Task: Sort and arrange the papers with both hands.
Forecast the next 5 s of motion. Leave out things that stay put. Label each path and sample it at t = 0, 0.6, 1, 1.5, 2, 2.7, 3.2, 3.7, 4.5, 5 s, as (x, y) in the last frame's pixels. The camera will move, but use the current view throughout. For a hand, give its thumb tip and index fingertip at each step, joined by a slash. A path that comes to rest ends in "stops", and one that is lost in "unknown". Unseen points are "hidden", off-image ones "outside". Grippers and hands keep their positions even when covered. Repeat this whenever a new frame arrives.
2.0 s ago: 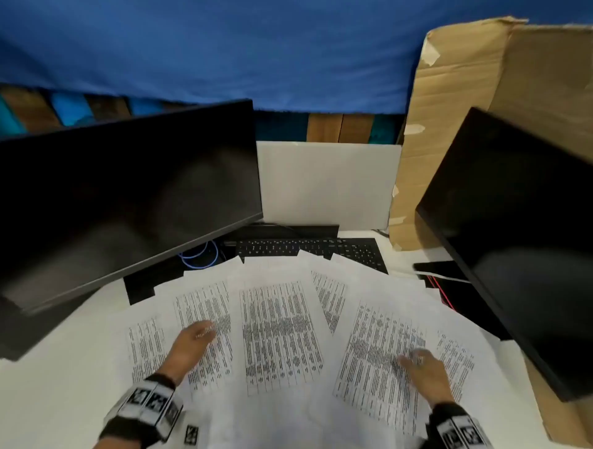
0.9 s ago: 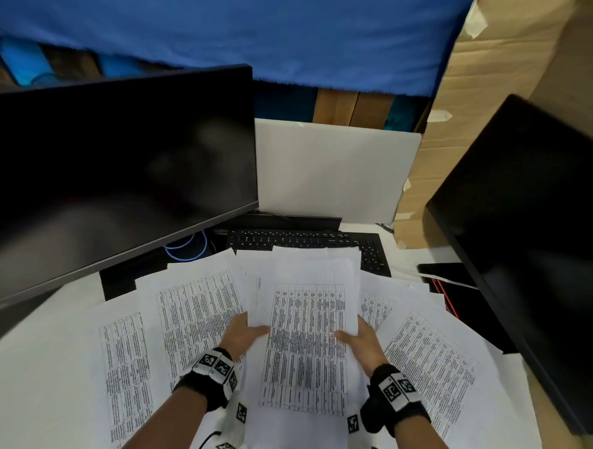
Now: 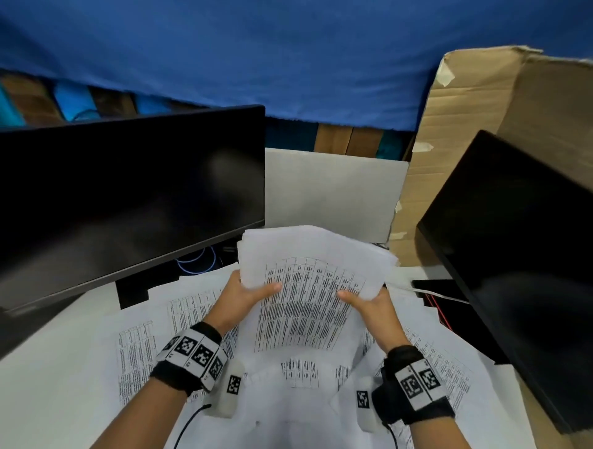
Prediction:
stack of printed papers: (309, 296) (293, 294) (285, 294) (264, 298) (256, 300) (252, 308) (249, 312) (250, 314) (303, 301) (295, 308)
bunch of printed sheets: (445, 370) (445, 370) (445, 370) (445, 370) (398, 383) (387, 380) (366, 367) (411, 329) (322, 305) hidden
left hand: (283, 286)/(275, 261) (266, 299)/(263, 261) (254, 291)/(252, 269) (231, 292)/(232, 283) (225, 299)/(226, 292) (222, 306)/(223, 299) (219, 311)/(220, 312) (219, 312)/(220, 306) (248, 282)/(264, 287) (265, 298)/(260, 277)
right hand: (338, 292)/(343, 276) (323, 291)/(332, 272) (305, 291)/(319, 275) (328, 304)/(341, 286) (409, 399)/(465, 412) (404, 394)/(454, 402) (396, 379)/(409, 383) (440, 335)/(451, 334) (348, 306)/(354, 288) (331, 305)/(335, 286)

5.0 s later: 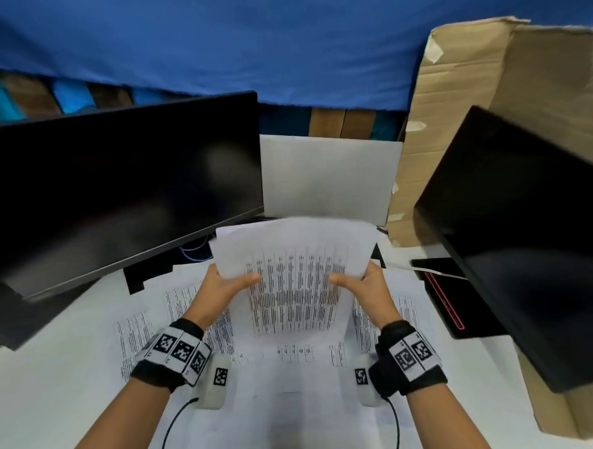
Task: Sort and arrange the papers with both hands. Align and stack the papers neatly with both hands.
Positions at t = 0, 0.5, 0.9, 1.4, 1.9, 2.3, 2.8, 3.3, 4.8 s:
stack of printed papers: (293, 282) (304, 268) (305, 268) (306, 266) (319, 265) (327, 266) (330, 269) (337, 255) (279, 281)
bunch of printed sheets: (171, 310) (171, 310) (198, 336) (200, 333) (204, 326) (183, 311) (160, 261) (242, 238) hidden
left hand: (264, 273)/(258, 254) (231, 293)/(227, 274) (148, 361)/(112, 371) (190, 354)/(142, 358) (186, 338)/(178, 335) (155, 324)/(162, 336) (107, 257)/(123, 250) (201, 233)/(209, 226) (246, 256)/(251, 225)
right hand: (328, 279)/(331, 261) (325, 278)/(353, 272) (323, 278)/(356, 274) (324, 282)/(360, 279) (338, 280)/(368, 278) (343, 278)/(363, 275) (343, 268)/(358, 268) (339, 257)/(339, 244) (320, 249)/(324, 233)

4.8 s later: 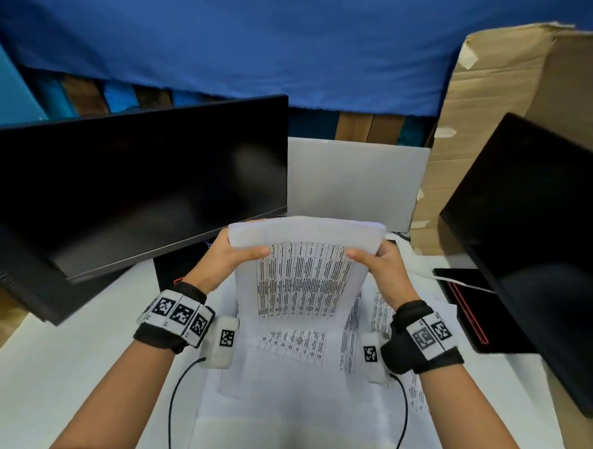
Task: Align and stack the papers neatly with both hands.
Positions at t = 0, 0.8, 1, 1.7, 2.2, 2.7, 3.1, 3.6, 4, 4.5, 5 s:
stack of printed papers: (302, 276) (297, 274) (283, 267) (273, 270) (273, 268) (277, 270) (278, 276) (278, 282) (303, 269) (310, 240) (304, 269)
bunch of printed sheets: (352, 347) (352, 347) (352, 347) (338, 336) (343, 330) (361, 329) (378, 329) (455, 218) (324, 267) hidden hidden
left hand: (274, 250)/(278, 221) (266, 277)/(264, 260) (253, 271)/(257, 261) (244, 272)/(244, 259) (244, 271)/(245, 258) (248, 274)/(252, 263) (250, 279)/(253, 267) (252, 276)/(255, 266) (272, 268)/(279, 274) (278, 259)/(272, 244) (276, 263)/(274, 235)
right hand: (343, 248)/(348, 233) (332, 277)/(334, 260) (398, 313)/(417, 310) (368, 340)/(412, 338) (387, 336)/(397, 337) (408, 326)/(414, 323) (435, 315)/(438, 317) (488, 233)/(495, 220) (360, 279)/(365, 269) (347, 274)/(356, 255) (339, 264)/(348, 245)

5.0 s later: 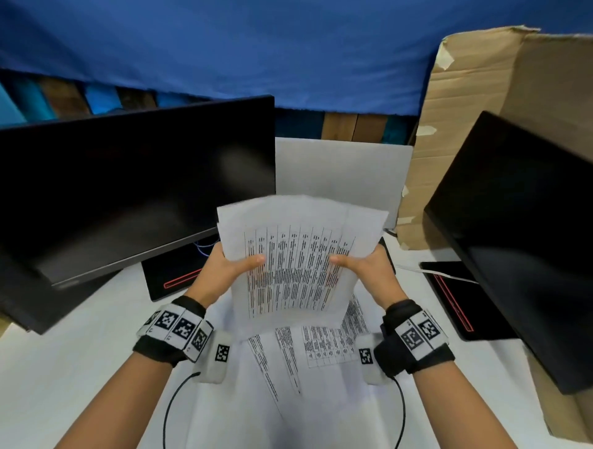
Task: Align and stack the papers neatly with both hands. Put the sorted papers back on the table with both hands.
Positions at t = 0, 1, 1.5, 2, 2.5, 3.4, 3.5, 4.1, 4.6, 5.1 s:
stack of printed papers: (295, 265) (289, 281) (252, 271) (245, 273) (240, 276) (240, 283) (242, 283) (235, 272) (252, 273) (295, 267)
bunch of printed sheets: (334, 338) (334, 338) (334, 338) (326, 307) (320, 311) (346, 294) (344, 309) (365, 310) (400, 230) (311, 254)
left hand: (267, 259)/(265, 232) (263, 284)/(260, 254) (225, 273)/(227, 262) (217, 277)/(220, 269) (212, 277)/(214, 271) (213, 286)/(214, 278) (216, 287)/(217, 278) (208, 275)/(206, 264) (226, 273)/(225, 263) (256, 263)/(264, 259)
right hand: (329, 259)/(337, 240) (318, 278)/(326, 268) (369, 306)/(393, 303) (350, 332)/(393, 317) (363, 332)/(377, 320) (413, 266)/(418, 262) (410, 272)/(414, 267) (416, 273)/(421, 266) (472, 206)/(469, 215) (358, 273)/(355, 266)

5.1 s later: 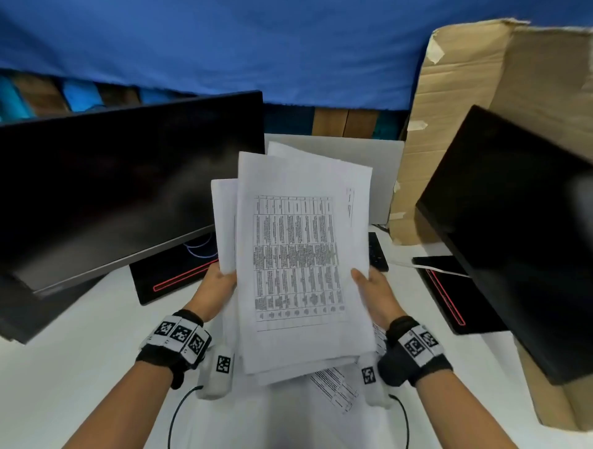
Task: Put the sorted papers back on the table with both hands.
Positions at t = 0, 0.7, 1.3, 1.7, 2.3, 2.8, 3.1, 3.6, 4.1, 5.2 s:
stack of printed papers: (287, 267) (281, 271) (274, 277) (270, 272) (226, 281) (220, 280) (225, 283) (217, 276) (268, 276) (282, 265)
bunch of printed sheets: (335, 389) (335, 389) (335, 389) (335, 389) (337, 328) (311, 355) (308, 365) (373, 274) (317, 267) hidden
left hand: (247, 264)/(255, 259) (250, 267)/(244, 246) (237, 264)/(240, 238) (241, 260)/(236, 238) (196, 278)/(198, 270) (191, 281)/(190, 271) (194, 283)/(192, 270) (186, 278)/(184, 266) (238, 266)/(238, 255) (252, 256)/(247, 234)
right hand: (351, 271)/(348, 264) (315, 271)/(318, 253) (312, 256)/(314, 241) (305, 260)/(310, 244) (356, 295)/(370, 287) (327, 360)/(363, 332) (326, 370)/(347, 360) (387, 305)/(394, 298) (327, 275)/(333, 260) (317, 256)/(324, 237)

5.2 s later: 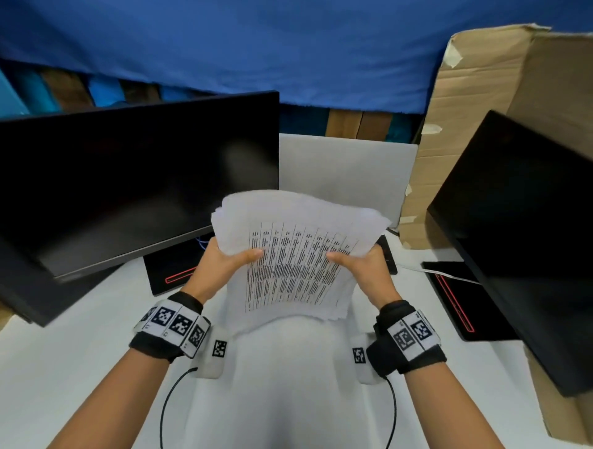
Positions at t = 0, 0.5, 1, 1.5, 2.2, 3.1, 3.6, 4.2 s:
stack of printed papers: (293, 261) (294, 274) (293, 277) (293, 255) (290, 273) (284, 344) stops
left hand: (264, 251)/(260, 229) (268, 262)/(264, 233) (257, 253)/(260, 227) (261, 234)/(260, 213) (262, 273)/(258, 252) (251, 331)/(246, 317) (242, 334)/(234, 311) (244, 332)/(236, 315)
right hand: (328, 255)/(335, 235) (327, 247)/(330, 235) (329, 250)/(332, 234) (328, 231)/(333, 218) (315, 281)/(319, 267) (315, 332)/(330, 324) (321, 328)/(331, 317) (318, 328)/(329, 303)

